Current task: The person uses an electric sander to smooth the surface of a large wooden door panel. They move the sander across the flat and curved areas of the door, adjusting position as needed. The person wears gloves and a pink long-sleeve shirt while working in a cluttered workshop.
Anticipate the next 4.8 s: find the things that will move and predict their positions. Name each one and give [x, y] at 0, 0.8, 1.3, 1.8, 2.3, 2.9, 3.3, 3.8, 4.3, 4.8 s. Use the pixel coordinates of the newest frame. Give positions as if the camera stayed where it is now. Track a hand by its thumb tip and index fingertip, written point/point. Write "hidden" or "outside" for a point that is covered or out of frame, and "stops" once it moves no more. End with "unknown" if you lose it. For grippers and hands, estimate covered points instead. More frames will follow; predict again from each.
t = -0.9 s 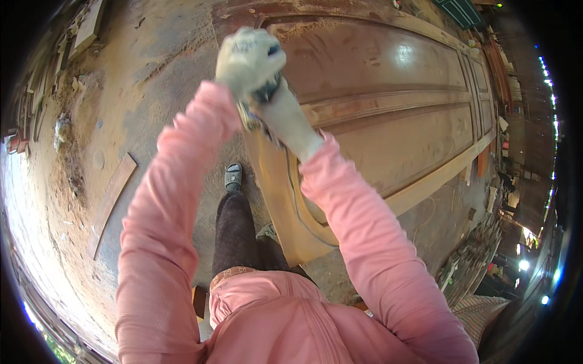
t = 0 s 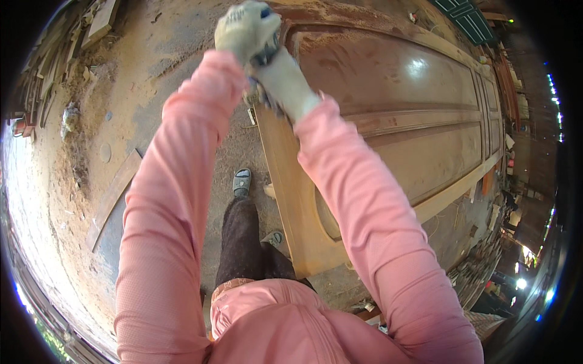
blue and gray electric sander: [263, 53] [289, 199] [252, 8] [279, 102] [277, 68] [268, 18] [263, 41] [283, 138] [307, 169] [286, 39]
left hand: [276, 19]/[266, 18] [298, 184]/[295, 174] outside [286, 70]/[282, 63] [283, 39]/[279, 33] outside [268, 14]/[263, 9] [290, 109]/[286, 98] [320, 143]/[314, 132] [290, 9]/[284, 6]
right hand: [242, 68]/[266, 63] [277, 222]/[301, 186] [231, 24]/[248, 23] [259, 124]/[283, 108] [256, 89]/[282, 79] [245, 32]/[270, 31] [242, 60]/[266, 56] [264, 159]/[287, 140] [289, 186]/[306, 167] [265, 56]/[281, 54]

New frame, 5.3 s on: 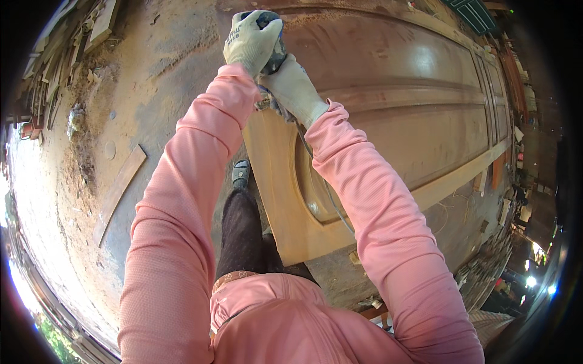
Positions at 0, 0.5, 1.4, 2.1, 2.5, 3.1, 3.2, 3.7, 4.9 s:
blue and gray electric sander: [273, 55] [300, 92] [289, 66] [289, 117] [293, 173] [287, 140] [293, 160] [265, 124] [240, 114]
left hand: [277, 23]/[272, 18] [312, 59]/[305, 51] [298, 36]/[293, 28] [303, 82]/[296, 74] [338, 191]/[330, 188] [336, 169]/[327, 162] [337, 187]/[330, 178] [274, 138]/[296, 120] [226, 122]/[265, 117]
right hand: [256, 75]/[278, 66] [277, 108]/[300, 100] [267, 84]/[291, 81] [271, 129]/[289, 113] [298, 208]/[306, 189] [296, 203]/[300, 182] [296, 213]/[301, 192] [249, 139]/[264, 134] [237, 134]/[255, 127]

